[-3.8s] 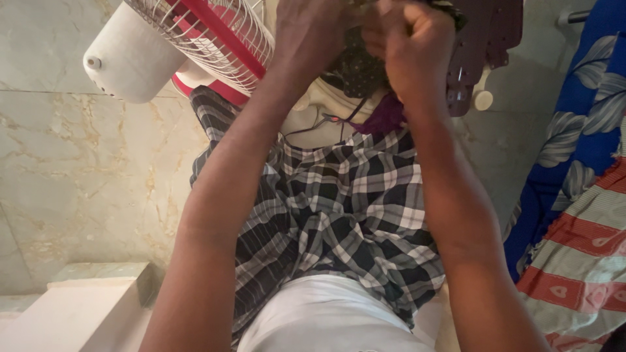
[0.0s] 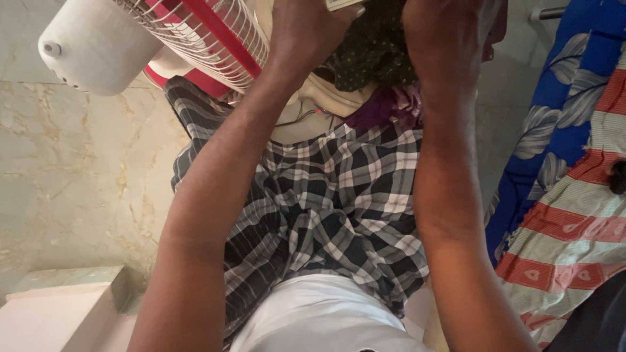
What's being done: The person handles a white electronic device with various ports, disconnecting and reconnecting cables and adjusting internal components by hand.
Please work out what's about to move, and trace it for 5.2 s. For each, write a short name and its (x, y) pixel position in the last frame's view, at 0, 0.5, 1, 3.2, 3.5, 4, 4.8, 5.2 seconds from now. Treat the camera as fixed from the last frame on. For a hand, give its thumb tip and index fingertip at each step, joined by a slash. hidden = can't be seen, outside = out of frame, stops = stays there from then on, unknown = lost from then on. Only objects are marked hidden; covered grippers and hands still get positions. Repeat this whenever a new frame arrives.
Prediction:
white electronic device with ports: hidden (345, 4) outside outside outside outside outside outside
black cable with metal connector: hidden hidden hidden hidden (391, 12) (364, 29) (374, 10) (382, 5)

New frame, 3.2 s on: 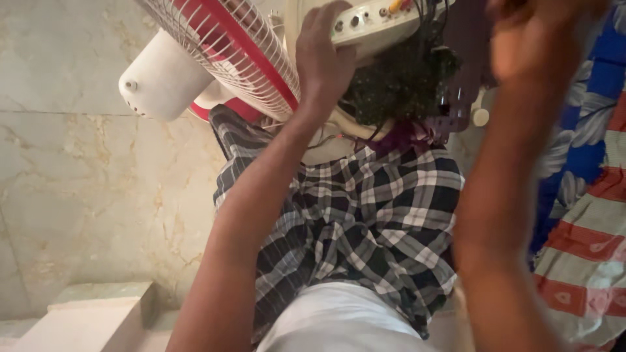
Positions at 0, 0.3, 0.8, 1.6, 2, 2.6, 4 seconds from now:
white electronic device with ports: (381, 24) (383, 28) (390, 29) (379, 30) (374, 34) (371, 49) (354, 30)
black cable with metal connector: hidden (406, 55) (383, 69) (391, 54) (398, 50) (403, 46) (379, 26)
left hand: (347, 38)/(345, 2) (355, 42)/(347, 6) (366, 49)/(354, 12) (352, 49)/(344, 13) (355, 43)/(343, 22) (359, 35)/(346, 33) (364, 32)/(351, 14)
right hand: outside (418, 61)/(417, 46) (386, 70)/(389, 51) (407, 54)/(397, 48) (416, 48)/(404, 47) (415, 46)/(410, 40) (378, 37)/(396, 23)

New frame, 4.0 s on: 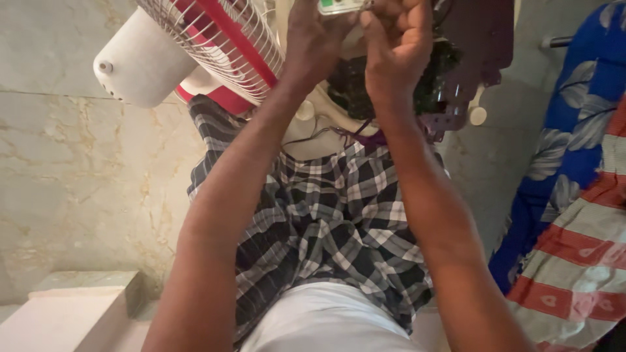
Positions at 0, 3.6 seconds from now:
white electronic device with ports: (344, 10) (377, 14)
left hand: (354, 12)/outside outside
right hand: (368, 16)/(386, 1) (420, 7)/outside

